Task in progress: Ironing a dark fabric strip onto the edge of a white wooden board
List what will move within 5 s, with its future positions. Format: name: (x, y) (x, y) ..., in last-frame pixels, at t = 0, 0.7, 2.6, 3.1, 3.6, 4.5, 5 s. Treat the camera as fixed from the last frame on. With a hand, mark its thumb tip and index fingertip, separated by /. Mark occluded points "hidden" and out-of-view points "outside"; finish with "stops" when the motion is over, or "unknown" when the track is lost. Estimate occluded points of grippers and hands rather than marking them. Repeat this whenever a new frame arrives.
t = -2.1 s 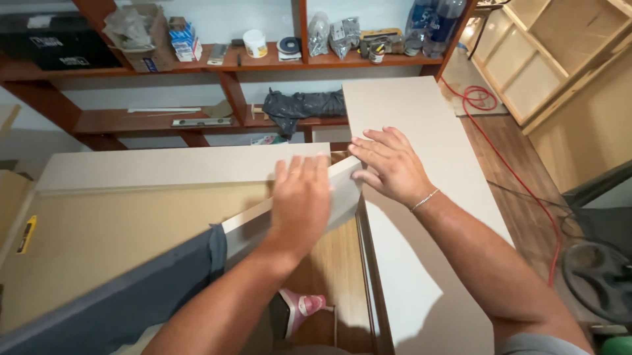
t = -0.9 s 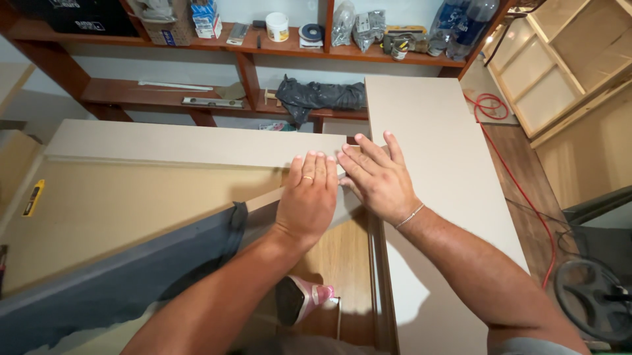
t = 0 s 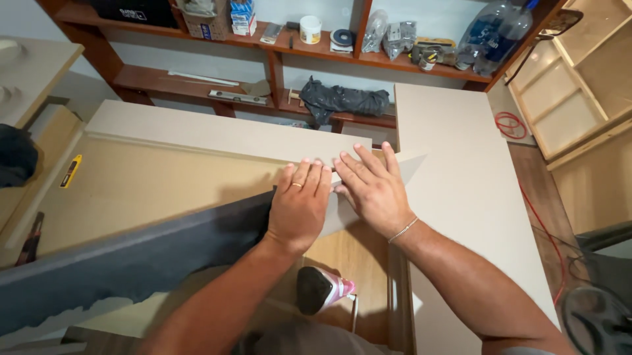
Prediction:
dark fabric strip: (128, 261) (128, 261) (190, 252) (176, 249) (87, 285) (124, 276) (138, 268)
small white block: hidden hidden hidden hidden (180, 196) (301, 198) (295, 209)
long white wooden board: (267, 217) (273, 224) (204, 234) (209, 234) (172, 260) (185, 254) (199, 252)
right hand: (332, 188)/(335, 162) (343, 193)/(346, 168) (222, 244)/(201, 193) (195, 277)/(200, 200) (203, 254)/(208, 212) (293, 220)/(291, 181) (265, 192)/(286, 199)

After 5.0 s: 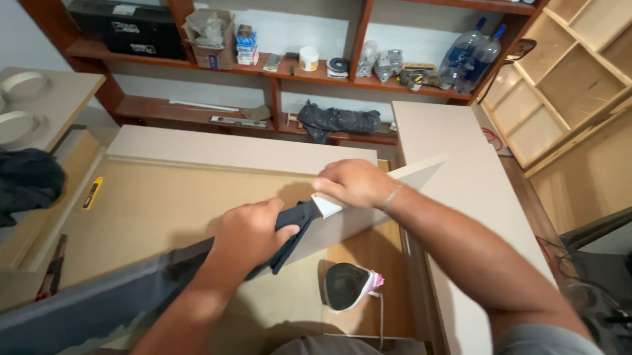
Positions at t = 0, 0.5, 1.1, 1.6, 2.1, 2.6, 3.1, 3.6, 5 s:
dark fabric strip: (163, 281) (182, 266) (197, 257) (195, 256) (176, 273) (162, 284) (185, 268) stops
small white block: (336, 200) (367, 186) (421, 165) (446, 158) (420, 173) (344, 200) (408, 174) (454, 156) (400, 178)
long white wooden board: (247, 247) (269, 239) (280, 235) (277, 231) (268, 237) (266, 246) (275, 237) (273, 236) (270, 239)
left hand: (293, 235)/(272, 220) (297, 227)/(273, 223) (293, 230)/(269, 227) (294, 231)/(271, 225) (300, 229)/(276, 231) (295, 236)/(276, 232) (295, 230)/(274, 229) (295, 229)/(272, 228) (294, 234)/(279, 226)
right hand: (312, 184)/(324, 193) (306, 174)/(336, 206) (364, 148)/(390, 179) (396, 138)/(411, 168) (366, 155)/(387, 178) (283, 187)/(304, 206) (350, 154)/(378, 185) (403, 135)/(415, 164) (352, 162)/(368, 180)

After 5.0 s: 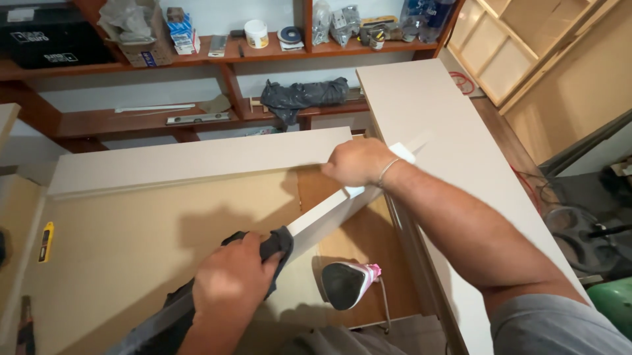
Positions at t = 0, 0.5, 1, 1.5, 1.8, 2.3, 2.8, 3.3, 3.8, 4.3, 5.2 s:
dark fabric strip: (163, 325) (174, 326) (167, 330) (145, 339) (142, 336) (148, 330) (138, 341) (160, 324) (159, 320) (153, 325) outside
small white block: (380, 170) (434, 139) (448, 135) (381, 170) (333, 199) (361, 178) (421, 137) (331, 197) (428, 131) (478, 103) (469, 246)
long white wooden board: (252, 266) (256, 268) (254, 269) (248, 266) (246, 262) (245, 261) (244, 264) (250, 261) (248, 260) (248, 264) (153, 340)
left hand: (277, 256)/(259, 248) (278, 262)/(254, 259) (278, 259)/(256, 259) (277, 250)/(253, 257) (278, 247)/(253, 252) (275, 246)/(249, 252) (275, 248)/(250, 255) (275, 247)/(251, 256) (272, 250)/(248, 254) (272, 250)/(251, 250) (219, 282)/(204, 269)
right hand: (325, 163)/(346, 176) (381, 135)/(386, 146) (401, 128)/(392, 143) (332, 162)/(349, 176) (282, 196)/(308, 208) (308, 176)/(332, 191) (375, 133)/(376, 147) (275, 199)/(294, 211) (375, 126)/(381, 137) (464, 66)/(458, 95) (428, 201)/(437, 221)

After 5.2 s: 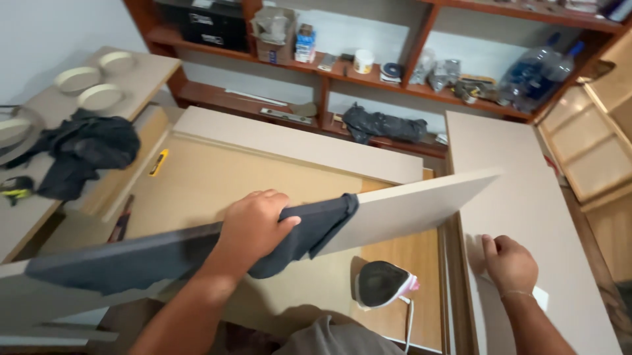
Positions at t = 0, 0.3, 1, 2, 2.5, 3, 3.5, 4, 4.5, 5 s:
dark fabric strip: (188, 251) (215, 251) (200, 249) (164, 260) (174, 253) (173, 253) (172, 258) (178, 253) (173, 261) (176, 254)
long white wooden board: (237, 242) (215, 251) (215, 245) (225, 242) (237, 239) stops
left hand: (296, 221)/(288, 208) (240, 231)/(223, 217) (48, 264)/(53, 274) (265, 231)/(258, 208) (264, 229)/(257, 211) (262, 227)/(257, 215) (265, 230)/(258, 214) (266, 229)/(259, 212) (321, 215)/(314, 204) (327, 214)/(323, 200)
right hand: (487, 237)/(490, 259) (383, 224)/(385, 205) (315, 218)/(316, 198) (353, 204)/(369, 209) (348, 213)/(363, 229) (385, 197)/(395, 214) (355, 204)/(343, 206) (378, 198)/(377, 201) (358, 207)/(364, 195) (356, 206)/(356, 191)

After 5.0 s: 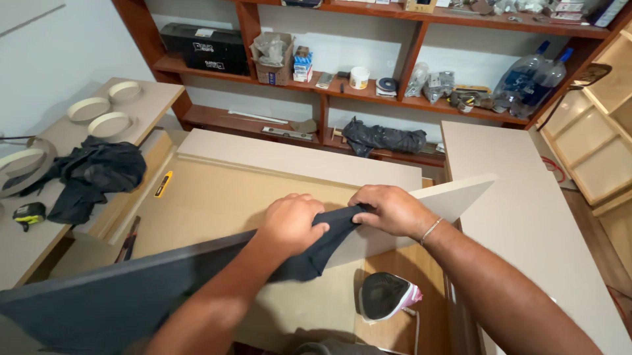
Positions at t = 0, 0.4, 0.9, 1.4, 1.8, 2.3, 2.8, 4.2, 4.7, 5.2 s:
dark fabric strip: (178, 276) (180, 276) (187, 275) (196, 278) (211, 280) (199, 279) (199, 276) (193, 275) (197, 273) (190, 273)
pink and white iron: (388, 295) (388, 295) (388, 295) (386, 301) (377, 296) (271, 242) (279, 233) (286, 224) (278, 228) (278, 226)
long white wooden board: (237, 259) (239, 261) (247, 260) (254, 265) (236, 270) (181, 281) (159, 290) (143, 290) (172, 276) (139, 286)
left hand: (324, 230)/(320, 216) (345, 223)/(348, 212) (351, 221)/(354, 219) (314, 236)/(305, 219) (246, 252)/(238, 235) (159, 277)/(155, 263) (139, 282)/(129, 271) (105, 292)/(76, 284) (106, 292)/(81, 281) (98, 294)/(80, 280)
right hand: (352, 221)/(351, 206) (363, 212)/(358, 201) (438, 311)/(424, 284) (401, 313)/(398, 301) (393, 314)/(391, 295) (250, 230)/(284, 210) (263, 194)/(300, 198) (278, 182)/(299, 190) (272, 184)/(298, 195) (270, 179)/(296, 191)

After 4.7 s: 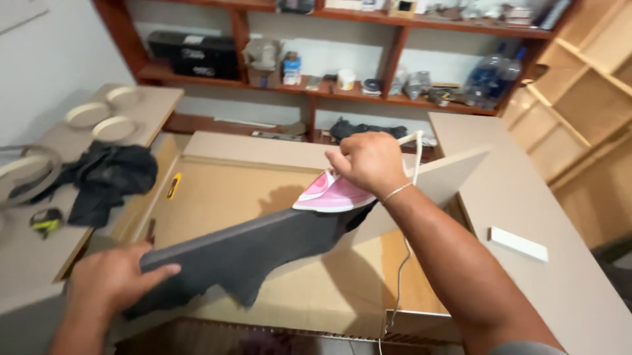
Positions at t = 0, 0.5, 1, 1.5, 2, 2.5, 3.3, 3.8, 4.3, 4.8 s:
dark fabric strip: (247, 251) (239, 252) (236, 255) (236, 255) (237, 259) (241, 264) (221, 279) (240, 254) (240, 254) (262, 239)
pink and white iron: (339, 190) (337, 190) (307, 201) (281, 209) (251, 220) (197, 238) (121, 263) (114, 264) (124, 266) (127, 263)
long white wooden board: (232, 251) (206, 261) (192, 268) (181, 277) (180, 279) (182, 280) (170, 291) (179, 281) (201, 265) (197, 271)
left hand: (179, 267)/(147, 263) (172, 269)/(147, 260) (166, 271)/(144, 263) (129, 275)/(125, 262) (80, 297)/(80, 283) (77, 295)/(80, 278) (62, 309)/(65, 289) (64, 306)/(49, 295) (75, 297)/(49, 306) (101, 286)/(97, 272)
right hand: (330, 153)/(351, 162) (327, 149)/(347, 160) (296, 160)/(319, 168) (265, 171)/(291, 175) (237, 180)/(263, 185) (169, 199)/(205, 201) (76, 228)/(127, 222) (76, 229)/(122, 226) (67, 229)/(118, 228) (69, 227)/(116, 225)

